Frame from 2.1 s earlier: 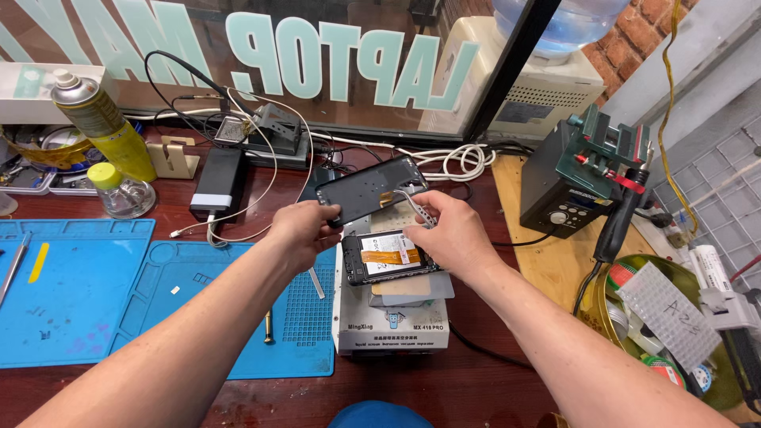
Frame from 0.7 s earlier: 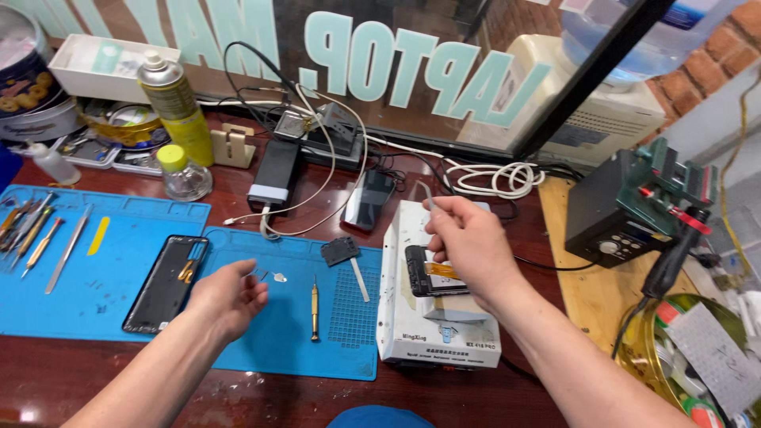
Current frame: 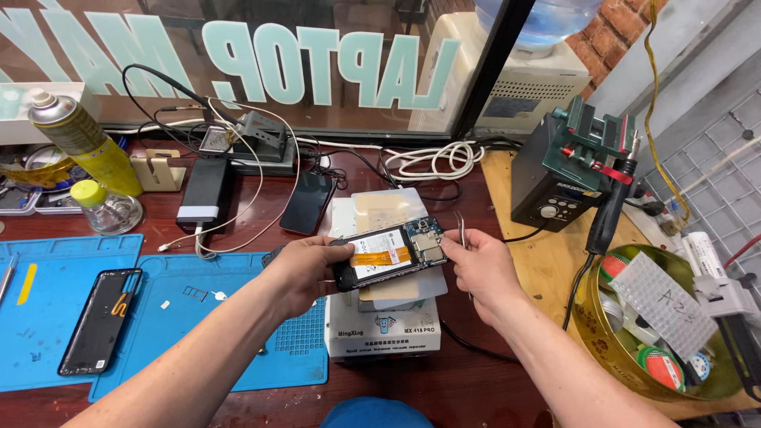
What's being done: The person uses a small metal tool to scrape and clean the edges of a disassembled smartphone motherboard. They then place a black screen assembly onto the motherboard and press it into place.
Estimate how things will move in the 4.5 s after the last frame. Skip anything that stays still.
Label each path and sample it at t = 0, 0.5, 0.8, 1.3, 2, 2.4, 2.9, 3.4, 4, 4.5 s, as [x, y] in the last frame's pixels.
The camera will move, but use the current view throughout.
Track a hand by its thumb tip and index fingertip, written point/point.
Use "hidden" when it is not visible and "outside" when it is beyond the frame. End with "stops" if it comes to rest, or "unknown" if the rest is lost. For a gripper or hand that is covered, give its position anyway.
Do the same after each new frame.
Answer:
opened smartphone with exposed battery and motherboard: [388, 252] [387, 251] [395, 249] [396, 245] [392, 240] [385, 235] [385, 228] [386, 236] [388, 239] [363, 257]
curved metal tweezers: [463, 238] [461, 218] [463, 211] [450, 205] [431, 207] [430, 198] [438, 220] [448, 238] [450, 260] [362, 207]
translucent silicone pad: [398, 264] [398, 264] [398, 264] [398, 264] [398, 264] [398, 264] [398, 264] [398, 264] [394, 269] [392, 279]
left hand: [350, 246]/[352, 249] [351, 261]/[358, 261] [365, 268]/[372, 262] [379, 265]/[395, 252] [379, 260]/[394, 246] [372, 255]/[386, 243] [376, 240]/[373, 232] [369, 236]/[372, 227] [365, 228]/[365, 224] [365, 212]/[376, 217]
right hand: [444, 242]/[443, 241] [447, 216]/[443, 220] [446, 204]/[441, 204] [436, 202]/[429, 211] [422, 216]/[420, 198] [414, 208]/[412, 193] [431, 215]/[424, 208] [448, 213]/[448, 218] [427, 262]/[427, 266] [366, 216]/[369, 209]

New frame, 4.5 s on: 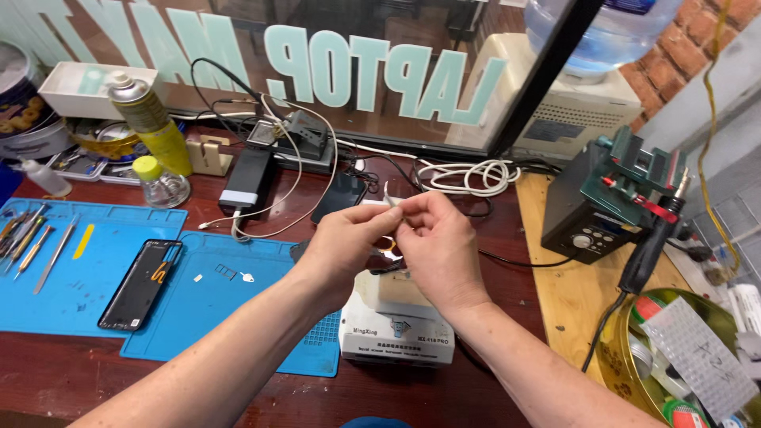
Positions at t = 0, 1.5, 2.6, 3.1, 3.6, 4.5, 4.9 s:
opened smartphone with exposed battery and motherboard: [386, 252] [386, 252] [423, 251] [395, 260] [397, 256] [403, 259] [405, 260]
small brass screwdriver: hidden [427, 216] [480, 230] [406, 229] [401, 223] hidden hidden
left hand: [394, 212]/[405, 219] [357, 249]/[355, 250] [377, 255]/[369, 230] [381, 261]/[376, 233] [382, 259]/[376, 234] [390, 251]/[387, 244] [383, 250]/[385, 240]
right hand: [395, 216]/[399, 210] [423, 208]/[422, 213] [497, 203]/[475, 217] [403, 220]/[413, 203] [398, 217]/[402, 203] [387, 211]/[376, 202] [391, 212]/[377, 201]

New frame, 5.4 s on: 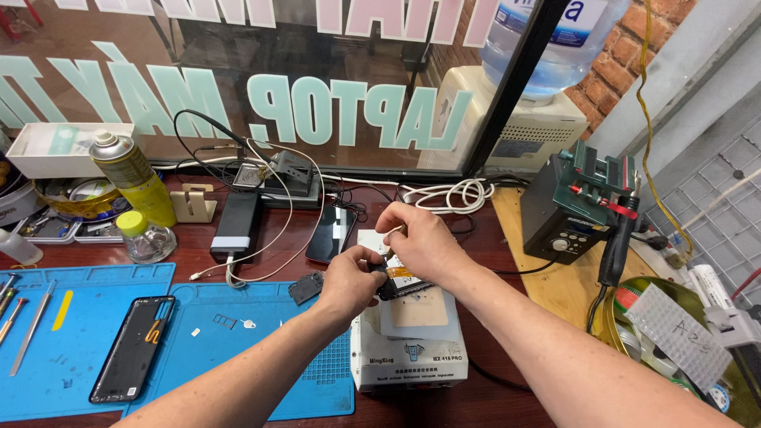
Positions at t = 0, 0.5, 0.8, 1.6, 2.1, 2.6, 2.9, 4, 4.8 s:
small brass screwdriver: [391, 251] [397, 238] [402, 234] [406, 246] [401, 245] [430, 245] [429, 246] [415, 244] [394, 244]
left hand: [386, 276]/[382, 265] [385, 271]/[379, 268] [362, 262]/[359, 264] [163, 332]/[158, 346] [245, 320]/[243, 320] [338, 258]/[339, 261] [328, 266]/[335, 258] [357, 258]/[362, 251] [382, 270]/[382, 258]
right hand: [389, 237]/[379, 228] [394, 236]/[388, 229] [402, 228]/[398, 217] [409, 230]/[407, 227] [397, 232]/[395, 231] [428, 232]/[429, 232] [428, 232]/[428, 231] [408, 234]/[408, 232] [393, 230]/[394, 225]

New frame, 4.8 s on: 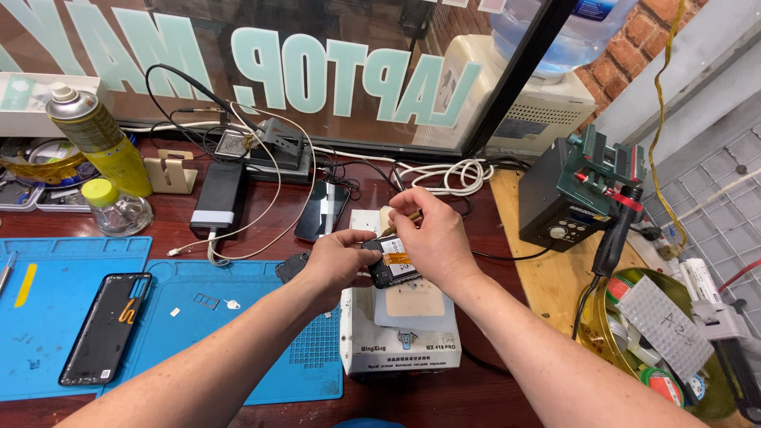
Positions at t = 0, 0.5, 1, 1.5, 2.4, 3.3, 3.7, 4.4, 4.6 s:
small brass screwdriver: [394, 228] [382, 226] [381, 226] [384, 225] [426, 215] [398, 228] [386, 230] stops
left hand: [378, 253]/[378, 240] [378, 255]/[376, 242] [380, 254]/[377, 241] [378, 250]/[372, 241] [365, 230]/[366, 224] [350, 244]/[356, 236] [372, 260]/[376, 253] stops
right hand: [393, 213]/[394, 207] [381, 213]/[370, 205] [376, 208]/[363, 203] [387, 212]/[378, 201] [429, 204]/[427, 194] [397, 217]/[393, 205] [384, 217]/[383, 207] stops

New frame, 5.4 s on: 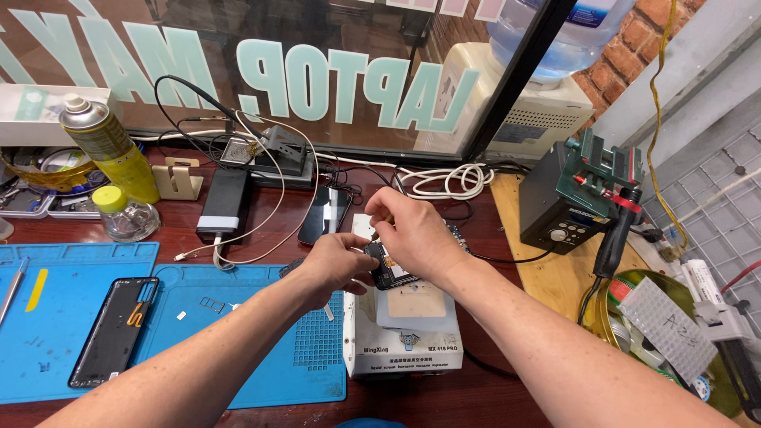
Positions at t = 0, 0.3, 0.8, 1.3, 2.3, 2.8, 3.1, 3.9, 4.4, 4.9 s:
small brass screwdriver: [377, 232] [375, 233] [375, 231] [373, 229] [411, 210] [438, 220] [424, 220] [404, 237] [399, 246] [384, 256]
left hand: [375, 261]/[375, 250] [376, 262]/[376, 253] [375, 261]/[376, 253] [376, 260]/[374, 247] [355, 237]/[353, 235] [364, 232]/[367, 226] [354, 223]/[360, 217] [371, 276]/[362, 235] [373, 284]/[366, 238] [375, 285]/[369, 241]
right hand: [378, 222]/[373, 213] [375, 222]/[361, 212] [371, 223]/[361, 211] [378, 216]/[362, 202] [413, 202]/[407, 188] [441, 209]/[437, 196] [427, 209]/[421, 196] [403, 229]/[396, 217] [394, 240]/[388, 228] [377, 241]/[383, 233]

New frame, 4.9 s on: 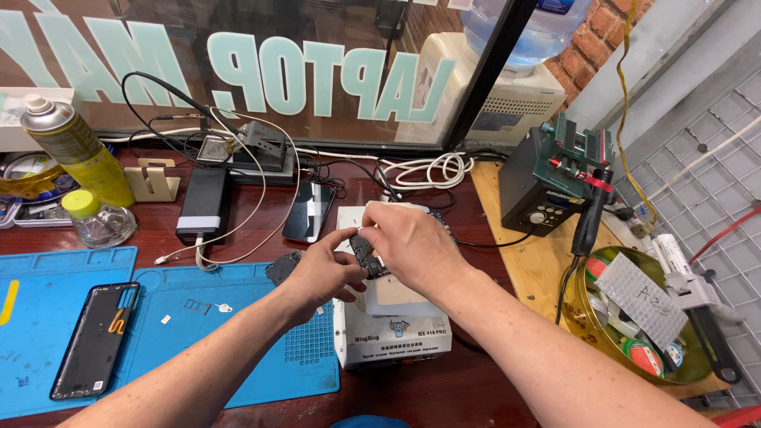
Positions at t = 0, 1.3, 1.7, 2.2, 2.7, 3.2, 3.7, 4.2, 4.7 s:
opened smartphone with exposed battery and motherboard: [378, 257] [377, 252] [389, 248] [389, 248] [389, 248] [389, 248] [381, 252] [390, 243] [401, 242]
small brass screwdriver: [372, 246] [371, 232] [377, 223] [413, 214] [414, 221] [395, 231] [384, 238] hidden hidden
left hand: [364, 276]/[356, 233] [364, 271]/[345, 227] [356, 249]/[351, 248] [348, 224]/[351, 217] [346, 220]/[348, 214] [350, 233]/[347, 232] [358, 249]/[357, 242] [362, 253]/[354, 238] [251, 282]/[252, 283]
right hand: [365, 231]/[370, 223] [368, 230]/[355, 219] [376, 210]/[367, 198] [409, 202]/[403, 193] [409, 208]/[404, 199] [390, 217]/[387, 211] [382, 225]/[379, 217] [362, 232]/[354, 226] [364, 226]/[347, 214]

